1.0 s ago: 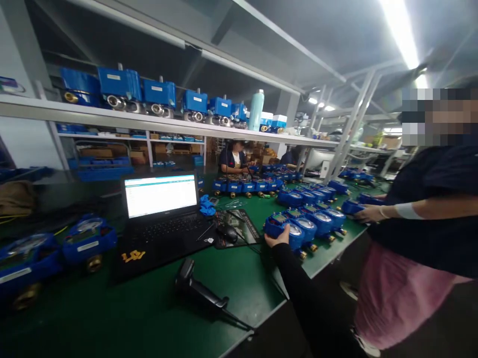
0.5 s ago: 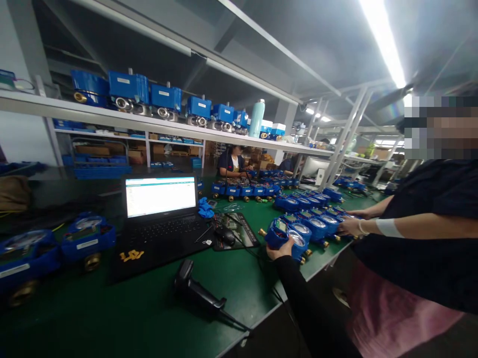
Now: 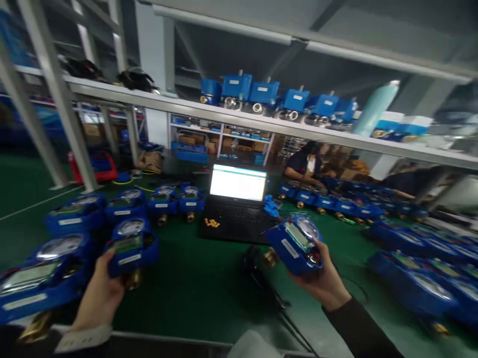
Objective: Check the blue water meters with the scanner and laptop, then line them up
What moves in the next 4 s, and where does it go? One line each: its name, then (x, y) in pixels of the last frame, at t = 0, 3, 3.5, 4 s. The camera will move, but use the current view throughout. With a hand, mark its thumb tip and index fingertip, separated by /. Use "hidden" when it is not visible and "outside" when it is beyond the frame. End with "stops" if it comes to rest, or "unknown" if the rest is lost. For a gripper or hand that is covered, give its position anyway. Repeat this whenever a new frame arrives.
blue water meter with open top: (297, 246) (184, 281) stops
blue water meter with open top: (131, 247) (116, 254) stops
right hand: (304, 240)/(294, 240) (281, 238)/(280, 231) stops

